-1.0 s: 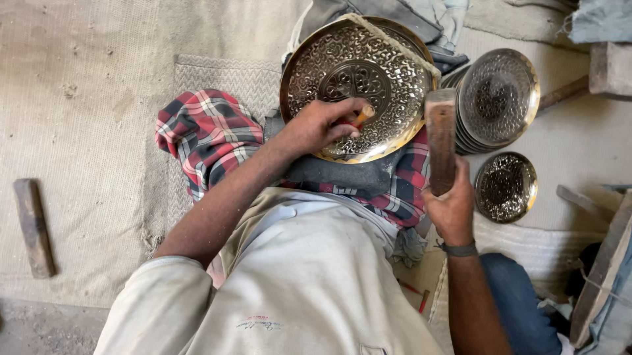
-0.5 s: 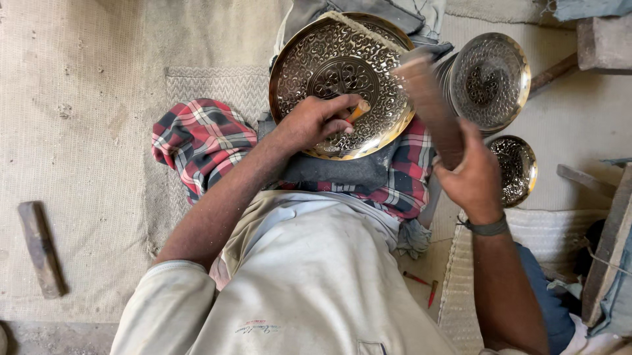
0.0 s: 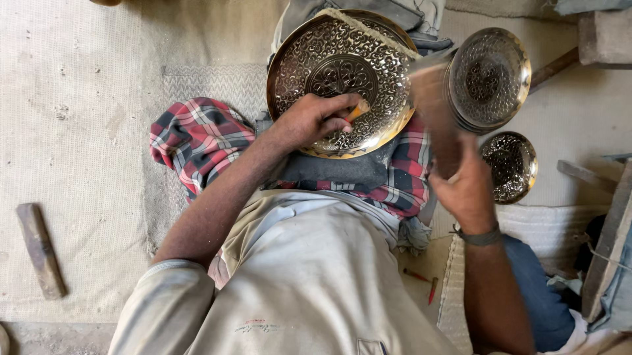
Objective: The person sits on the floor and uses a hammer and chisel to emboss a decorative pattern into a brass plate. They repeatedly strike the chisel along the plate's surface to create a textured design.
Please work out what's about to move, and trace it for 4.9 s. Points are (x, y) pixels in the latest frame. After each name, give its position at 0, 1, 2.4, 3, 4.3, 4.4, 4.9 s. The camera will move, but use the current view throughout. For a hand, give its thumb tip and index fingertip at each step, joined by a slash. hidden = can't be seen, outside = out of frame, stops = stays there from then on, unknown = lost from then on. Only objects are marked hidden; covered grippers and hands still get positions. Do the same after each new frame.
rectangular wooden striking mallet: (437, 126) (419, 140) (430, 121) (415, 137) (410, 144) (432, 128) (422, 138)
small orange-handled chisel: (355, 111) (356, 116) (349, 112) (346, 116) stops
left hand: (352, 130)/(364, 100) (351, 129)/(366, 101) (348, 130)/(356, 102) (344, 130)/(355, 100) (342, 132)/(355, 104) stops
right hand: (431, 166)/(449, 131) (431, 176)/(443, 139) (429, 153)/(448, 116) (433, 170)/(439, 135) (426, 173)/(432, 137) (419, 169)/(435, 137) (426, 177)/(442, 140)

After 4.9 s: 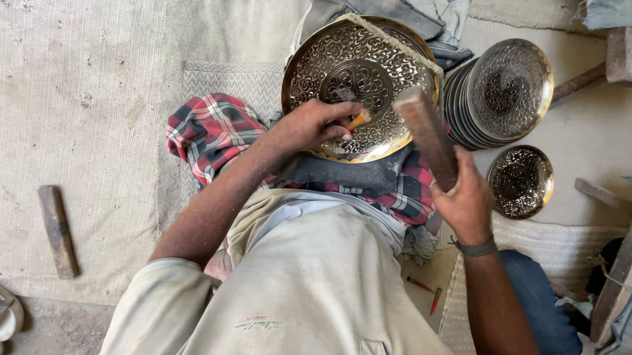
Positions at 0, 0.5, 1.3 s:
rectangular wooden striking mallet: (433, 144) (433, 133) (416, 146)
right hand: (435, 183)/(453, 147) (426, 171)/(444, 135) (427, 184)/(440, 149)

